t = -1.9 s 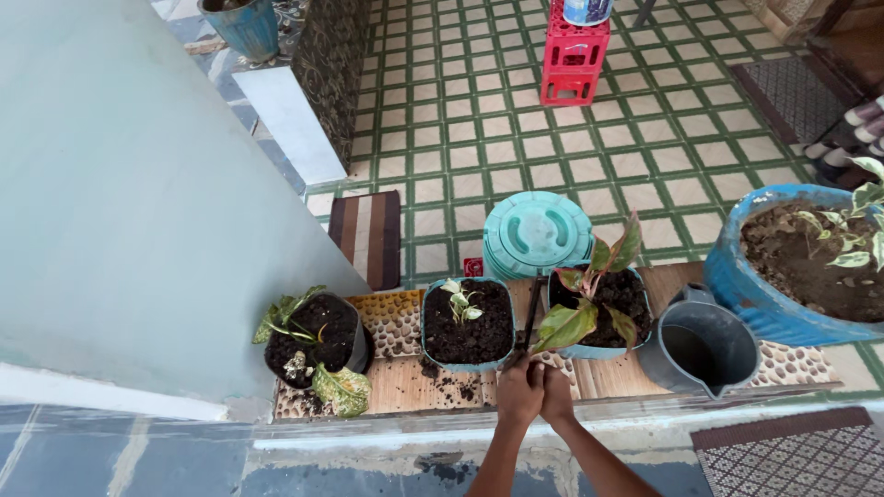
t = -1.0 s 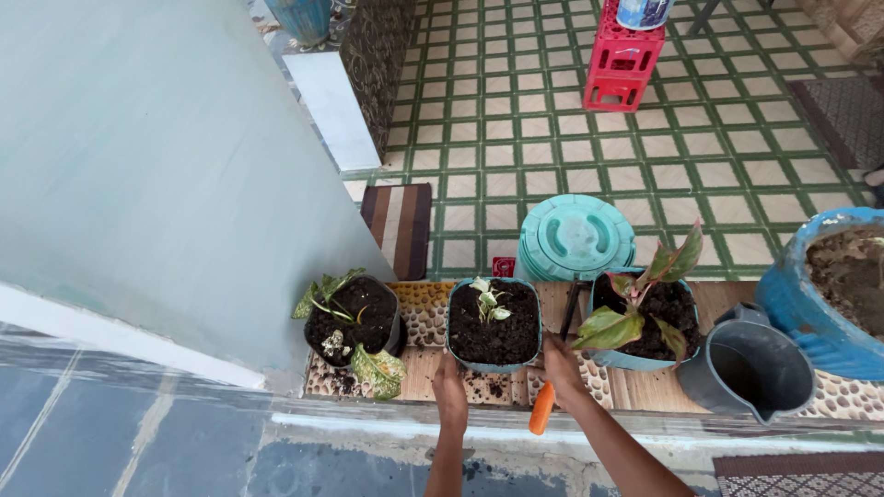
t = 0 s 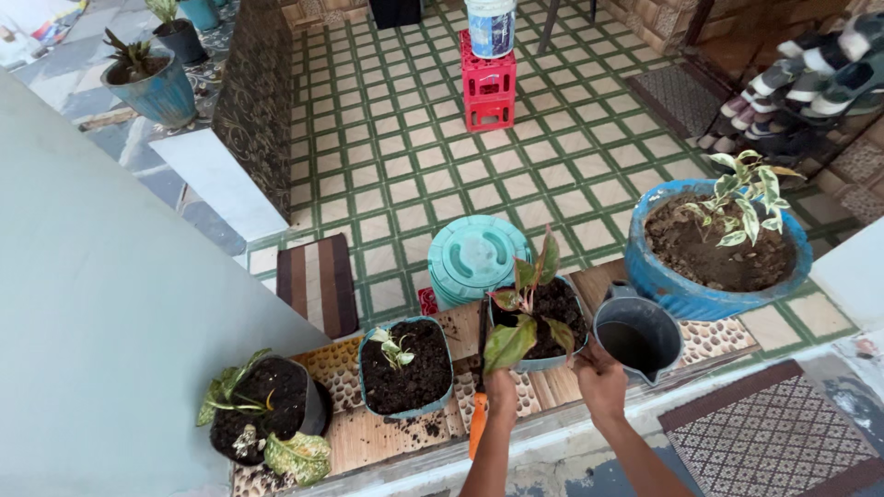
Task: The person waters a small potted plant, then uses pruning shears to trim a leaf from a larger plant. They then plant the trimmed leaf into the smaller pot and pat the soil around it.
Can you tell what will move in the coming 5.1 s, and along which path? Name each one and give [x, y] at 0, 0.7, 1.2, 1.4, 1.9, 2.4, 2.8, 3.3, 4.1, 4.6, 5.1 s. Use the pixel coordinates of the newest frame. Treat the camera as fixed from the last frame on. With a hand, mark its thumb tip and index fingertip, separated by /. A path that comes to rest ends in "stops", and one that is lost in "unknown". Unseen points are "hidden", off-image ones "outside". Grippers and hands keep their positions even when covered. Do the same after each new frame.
left hand: [499, 358]/[514, 359] [503, 365]/[517, 373] [510, 349]/[507, 345] [511, 351]/[505, 348] [510, 360]/[506, 352] [508, 359]/[502, 360] [528, 359]/[500, 332] [549, 350]/[525, 321] [516, 334]/[505, 313] [493, 299]/[502, 297] [475, 290]/[491, 292]
right hand: [578, 358]/[582, 332] [579, 355]/[581, 333] [581, 344]/[584, 337] [581, 344]/[585, 349] [582, 345]/[582, 351] [582, 348]/[583, 344] [573, 350]/[578, 304] [554, 340]/[555, 307] [545, 311]/[546, 295] [543, 295]/[536, 277] [550, 292]/[550, 270]

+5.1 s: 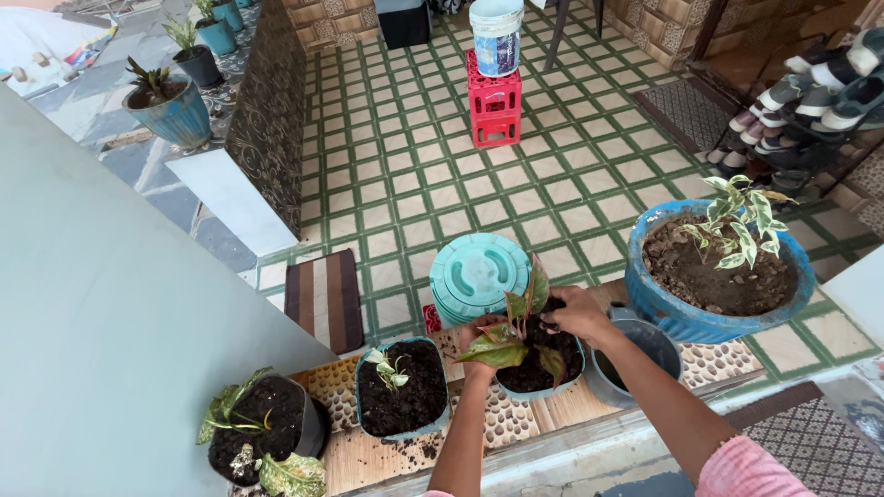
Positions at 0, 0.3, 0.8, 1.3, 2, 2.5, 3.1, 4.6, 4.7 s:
left hand: [474, 315]/[490, 317] [482, 317]/[492, 317] [499, 326]/[506, 322] [514, 340]/[512, 329] [518, 370]/[513, 354] [536, 350]/[533, 355] [525, 363]/[522, 326] [516, 372]/[515, 329] [513, 374]/[512, 330]
right hand: [547, 319]/[548, 295] [552, 317]/[545, 296] [553, 311]/[546, 296] [555, 316]/[547, 298] [570, 371]/[571, 362] [550, 340]/[545, 330] [551, 380]/[562, 353] [549, 347]/[550, 334] [549, 347]/[548, 332]

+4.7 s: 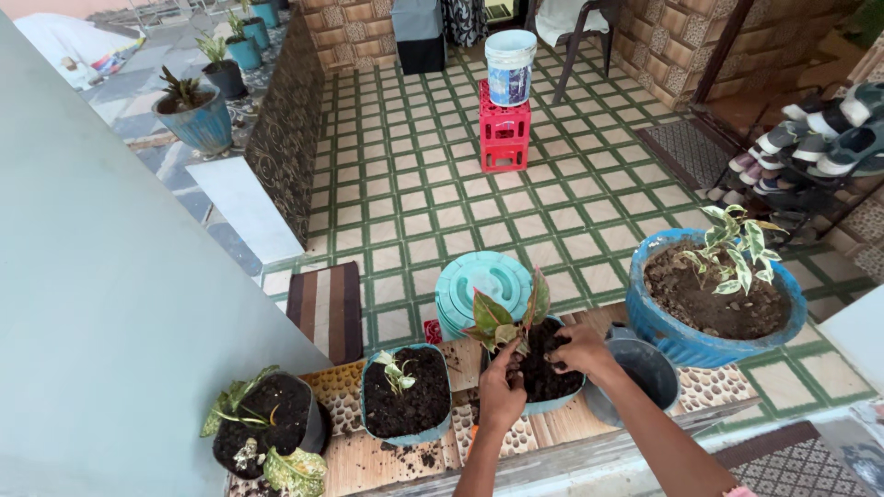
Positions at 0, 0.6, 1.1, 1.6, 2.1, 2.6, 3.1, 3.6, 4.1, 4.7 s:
left hand: [515, 382]/[516, 340] [517, 381]/[519, 339] [517, 384]/[519, 341] [517, 382]/[518, 341] [518, 375]/[519, 332] [518, 378]/[518, 338] [518, 379]/[518, 337] [515, 370]/[524, 354] [513, 368]/[516, 356] [547, 380]/[528, 352]
right hand: [550, 360]/[550, 346] [555, 362]/[547, 353] [561, 360]/[544, 351] [560, 368]/[543, 354] [566, 364]/[545, 350] [565, 358]/[548, 350] [562, 350]/[555, 339] [524, 363]/[536, 337] [526, 348]/[530, 329] [532, 347]/[532, 330]

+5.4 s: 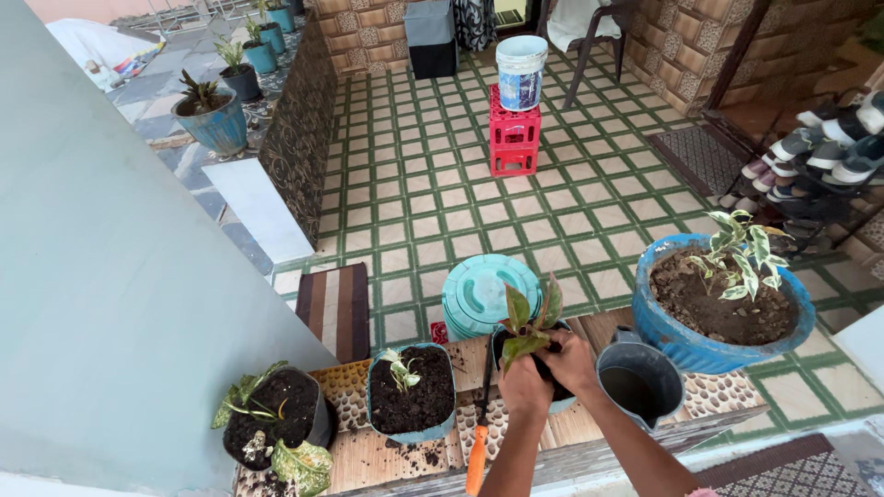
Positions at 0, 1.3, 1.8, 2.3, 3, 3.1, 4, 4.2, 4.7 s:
left hand: [542, 377]/[534, 357] [518, 359]/[520, 347] [530, 363]/[533, 349] [535, 354]/[526, 356] [532, 350]/[522, 329] [535, 358]/[524, 335] [492, 390]/[485, 375] [531, 395]/[516, 382] [535, 395]/[535, 371]
right hand: [537, 349]/[538, 332] [537, 350]/[540, 333] [540, 359]/[544, 335] [567, 349]/[564, 340] [434, 175]/[431, 162] [396, 176]/[392, 161] [458, 193]/[460, 184] [531, 247]/[533, 241] [566, 357]/[556, 338]

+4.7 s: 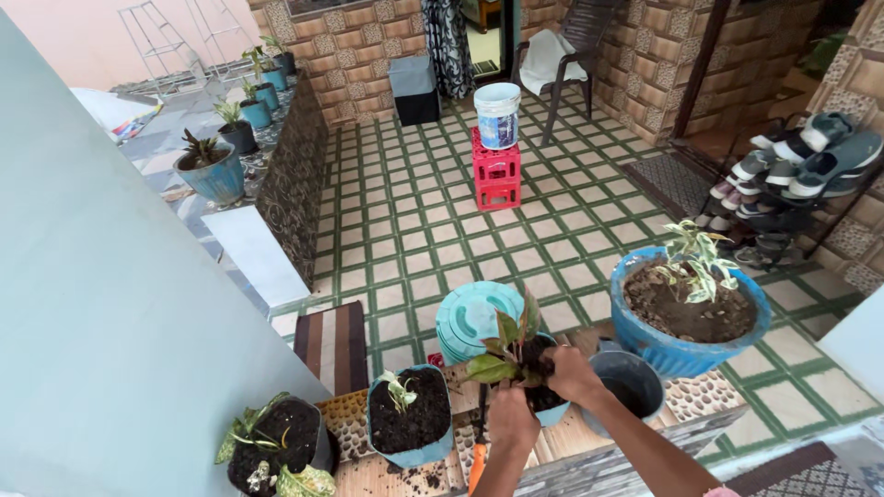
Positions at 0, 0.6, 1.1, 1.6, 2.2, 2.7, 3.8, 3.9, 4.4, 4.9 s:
left hand: [527, 415]/[525, 391] [535, 401]/[521, 383] [537, 400]/[517, 373] [533, 397]/[519, 374] [533, 383]/[521, 379] [529, 385]/[522, 382] [535, 390]/[519, 372] [535, 390]/[519, 369] [534, 400]/[515, 371] [530, 417]/[521, 404]
right hand: [553, 376]/[543, 358] [535, 404]/[526, 351] [540, 396]/[527, 355] [546, 389]/[534, 362] [544, 375]/[542, 361] [549, 378]/[542, 362] [537, 368]/[526, 357] [542, 370]/[528, 359] [541, 365]/[523, 339] [555, 396]/[540, 364]

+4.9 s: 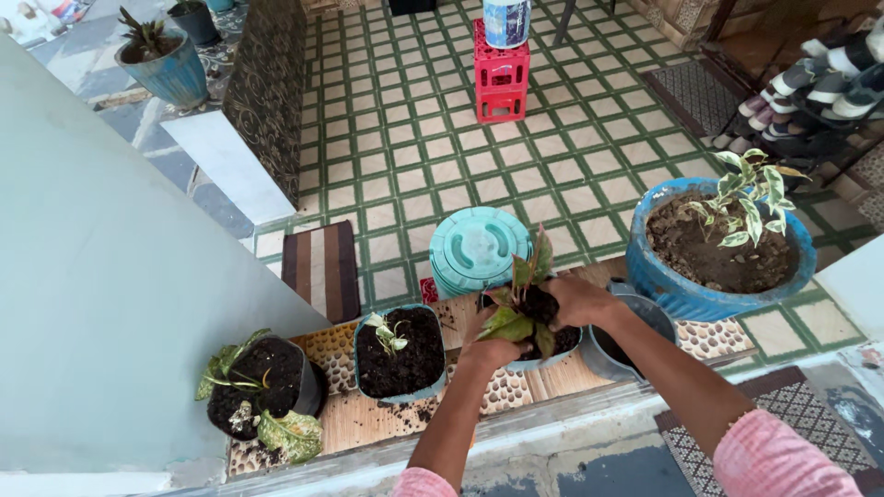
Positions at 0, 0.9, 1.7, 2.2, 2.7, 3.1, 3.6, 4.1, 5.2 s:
left hand: [526, 346]/[517, 332] [524, 338]/[515, 316] [490, 275]/[501, 271] [511, 292]/[513, 283] [516, 306]/[514, 292] [507, 344]/[499, 327] [523, 344]/[525, 323] [517, 328]/[513, 313] [517, 297]/[522, 293]
right hand: [556, 329]/[542, 296] [545, 326]/[534, 285] [539, 291]/[539, 275] [545, 289]/[546, 278] [562, 301]/[550, 289] [568, 340]/[570, 311] [547, 348]/[554, 331] [554, 326]/[538, 277] [549, 324]/[528, 287]

